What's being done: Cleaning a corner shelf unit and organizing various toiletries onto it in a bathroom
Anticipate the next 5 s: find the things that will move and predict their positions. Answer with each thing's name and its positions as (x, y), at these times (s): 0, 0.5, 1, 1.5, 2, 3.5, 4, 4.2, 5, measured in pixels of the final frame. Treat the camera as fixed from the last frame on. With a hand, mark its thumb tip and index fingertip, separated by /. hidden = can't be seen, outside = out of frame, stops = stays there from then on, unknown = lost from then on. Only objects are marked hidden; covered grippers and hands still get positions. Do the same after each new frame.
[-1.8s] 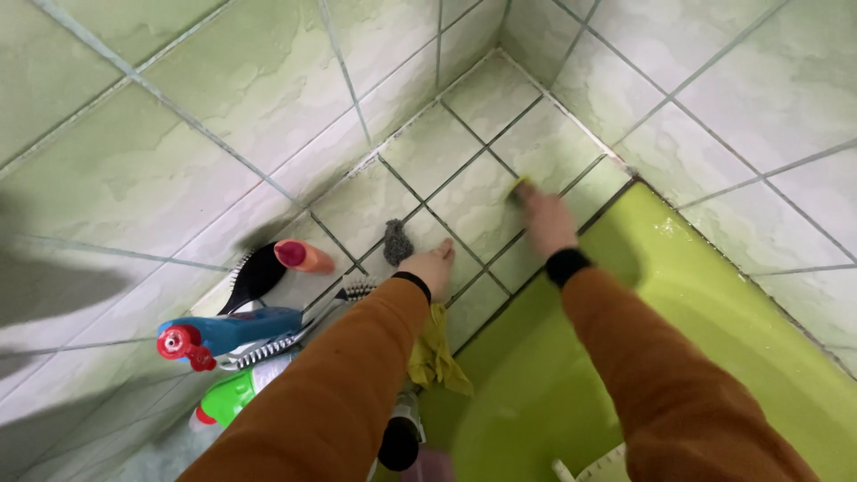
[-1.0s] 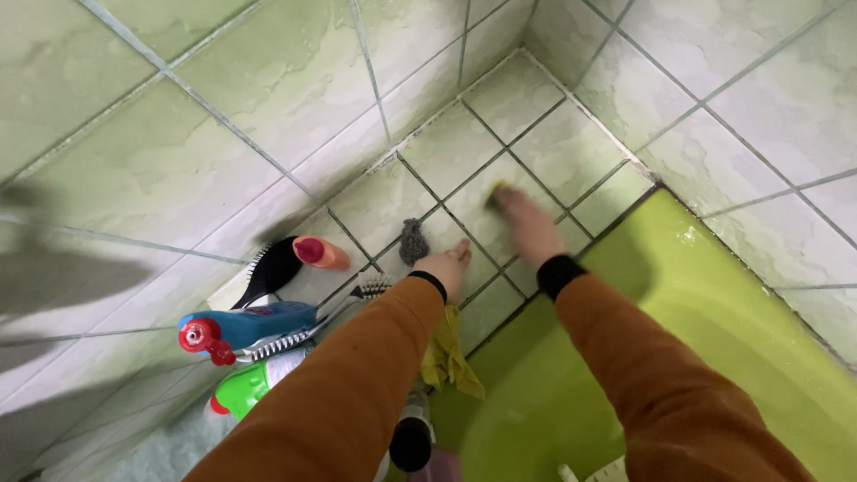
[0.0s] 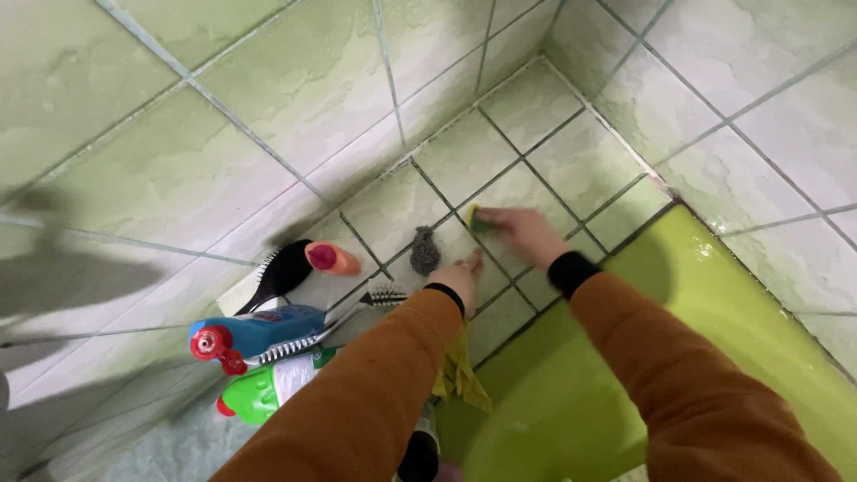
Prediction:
yellow and green sponge: (479, 220) (564, 115) (464, 233) (376, 188) (455, 211) (562, 283) (541, 302) (509, 333) (486, 240)
left hand: (464, 304)/(478, 263) (465, 312)/(481, 267) (473, 306)/(486, 263) (472, 298)/(479, 274) (480, 286)/(480, 247) (502, 319)/(527, 320) (460, 321)/(492, 331) (450, 323)/(483, 338) (402, 314)/(429, 325)
right hand: (506, 231)/(483, 210) (555, 134)/(573, 109) (494, 229)/(452, 216) (399, 201)/(374, 189) (474, 205)/(447, 211) (559, 301)/(563, 260) (543, 318)/(540, 305) (514, 349)/(512, 334) (492, 251)/(491, 239)

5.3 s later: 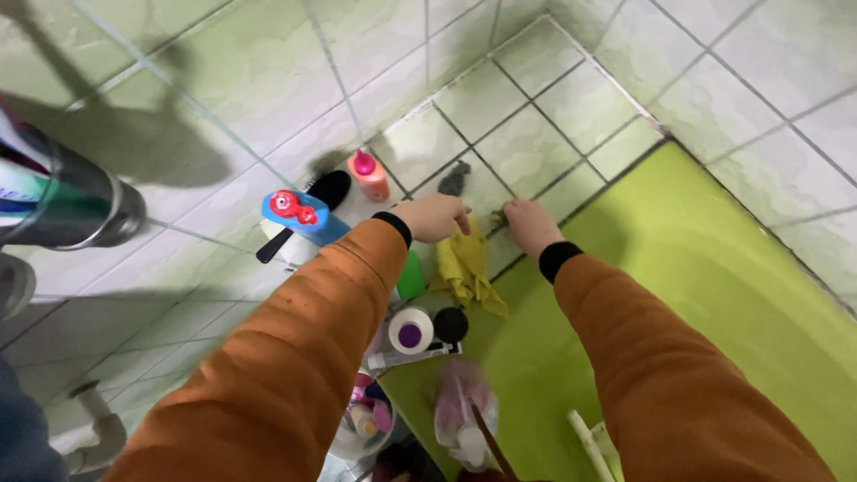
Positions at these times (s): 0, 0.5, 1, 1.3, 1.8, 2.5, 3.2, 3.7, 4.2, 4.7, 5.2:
yellow and green sponge: (501, 216) (642, 219) outside outside outside outside outside outside outside outside outside
left hand: (443, 220)/(469, 233) (472, 237)/(504, 252) (612, 385)/(676, 368) outside outside unknown
right hand: (515, 219)/(509, 215) (633, 222)/(635, 223) outside outside outside unknown

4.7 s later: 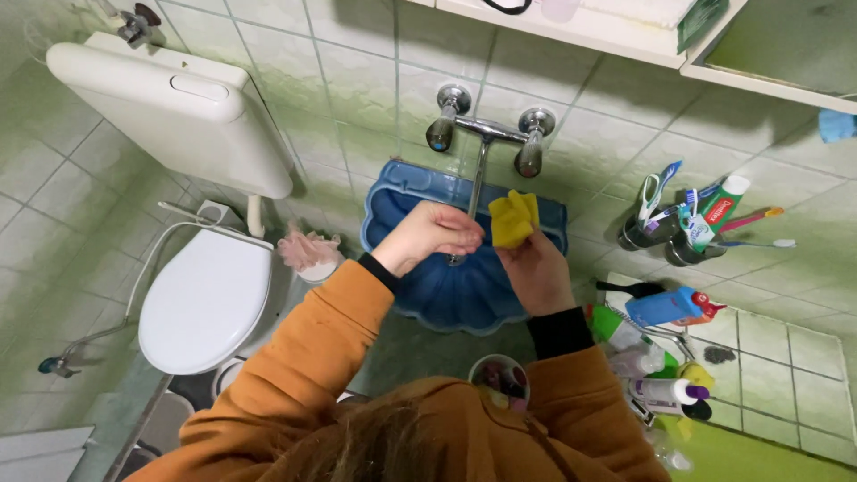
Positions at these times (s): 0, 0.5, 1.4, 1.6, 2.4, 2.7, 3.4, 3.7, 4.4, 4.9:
yellow and green sponge: (513, 220) (458, 279) (451, 256) (451, 256) (451, 256) (451, 256) (451, 256) (451, 256) hidden hidden
left hand: (479, 239)/(480, 228) (416, 218)/(416, 209) (432, 233)/(440, 225) (434, 252)/(442, 241) (455, 225)/(457, 229) (452, 221)/(460, 227) (293, 240)/(301, 244) (252, 257)/(261, 258) (305, 265)/(308, 267) (305, 260)/(307, 260)
right hand: (530, 223)/(515, 213) (448, 276)/(463, 271) (453, 229)/(446, 245) (459, 227)/(454, 244) (476, 226)/(467, 242) (475, 233)/(467, 246) (361, 244)/(360, 250) (307, 248)/(309, 252) (314, 256)/(317, 242) (323, 249)/(325, 242)

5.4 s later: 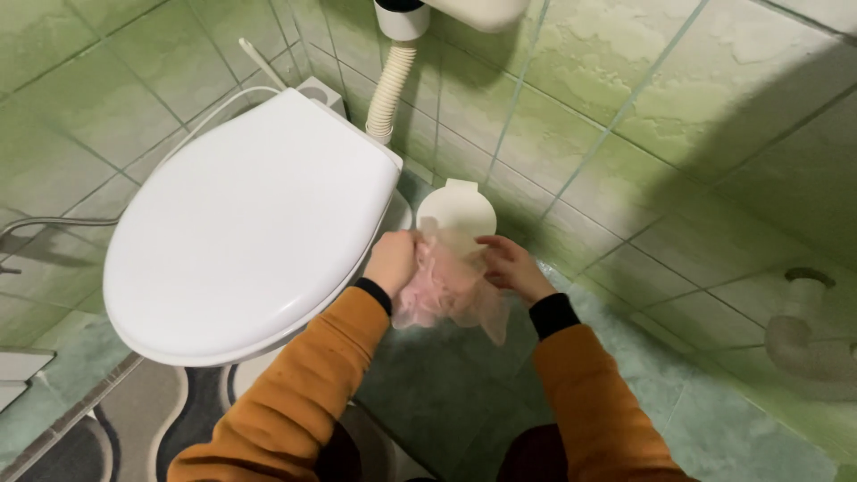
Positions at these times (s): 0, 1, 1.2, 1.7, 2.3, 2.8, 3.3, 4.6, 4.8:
crumpled pink plastic gloves: (446, 284) (444, 285) (451, 203) (467, 210) (475, 228) stops
small white pedal bin with lid: (457, 218) (464, 204) (472, 180) (468, 191) (469, 199) (471, 212) (467, 221) (471, 206) (474, 198)
left hand: (418, 260)/(425, 255) (418, 258)/(421, 252) (439, 226)/(444, 206) (486, 219)/(484, 215) (463, 224)/(461, 211) (439, 236)/(448, 233) (454, 208)/(480, 219) (443, 185)/(450, 196) (435, 172)/(447, 187)
right hand: (478, 254)/(481, 241) (489, 196)/(494, 218) (499, 162)/(504, 183) (498, 163)/(508, 182) (498, 185)/(510, 202) (499, 208)/(510, 212) (494, 219)/(490, 222) (505, 246)/(511, 246) (487, 221)/(490, 219)

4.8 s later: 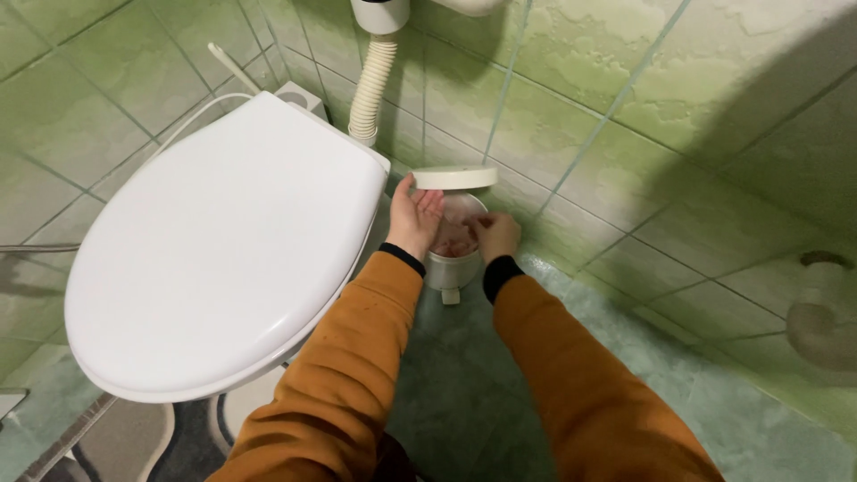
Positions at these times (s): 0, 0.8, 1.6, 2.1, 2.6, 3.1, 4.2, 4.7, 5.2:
small white pedal bin with lid: (455, 198) (452, 192) (459, 195) (458, 201) (465, 224) (481, 176) stops
left hand: (412, 172)/(426, 188) (395, 164)/(421, 177) (400, 165)/(427, 180) (404, 174)/(429, 188) (440, 217)/(450, 227) (751, 106)/(734, 94) unknown
right hand: (471, 221)/(474, 219) (467, 233)/(470, 217) (479, 222)/(489, 219) (501, 240)/(505, 225) (502, 236)/(529, 214) (822, 74)/(828, 54) unknown

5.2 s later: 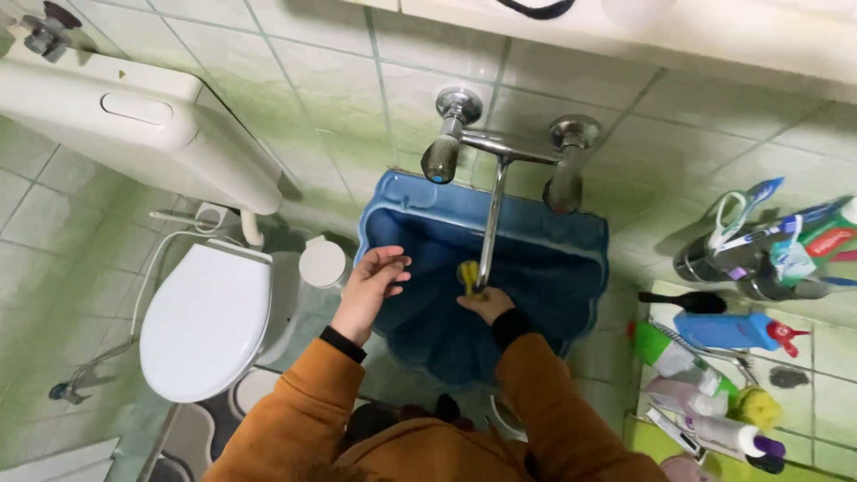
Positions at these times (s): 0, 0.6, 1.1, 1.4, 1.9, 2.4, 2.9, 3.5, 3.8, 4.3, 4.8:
yellow and green sponge: (469, 276) (497, 279) (483, 277) (481, 278) (479, 275) (469, 277) (468, 283) (468, 273) (460, 272) (485, 280) (497, 284)
chrome tap handle with blue dot: (441, 158) (453, 132) (455, 136) (455, 135) (448, 138) (443, 135) stops
left hand: (399, 264)/(402, 251) (473, 148)/(439, 131) (473, 142)/(446, 146) (472, 145)/(445, 148) (468, 148)/(444, 152) (462, 147)/(440, 153) (463, 145)/(441, 150) (463, 147)/(439, 147) (453, 147)/(433, 139) (437, 131)/(431, 137) (431, 130)/(423, 131)
right hand: (453, 301)/(469, 295) (507, 282)/(501, 280) (496, 271)/(487, 269) (495, 271)/(480, 271) (493, 263)/(476, 262) (476, 258)/(469, 254) (487, 254)/(466, 269) (478, 256)/(465, 263) (467, 259)/(457, 268) (483, 259)/(481, 277) (496, 254)/(497, 272)

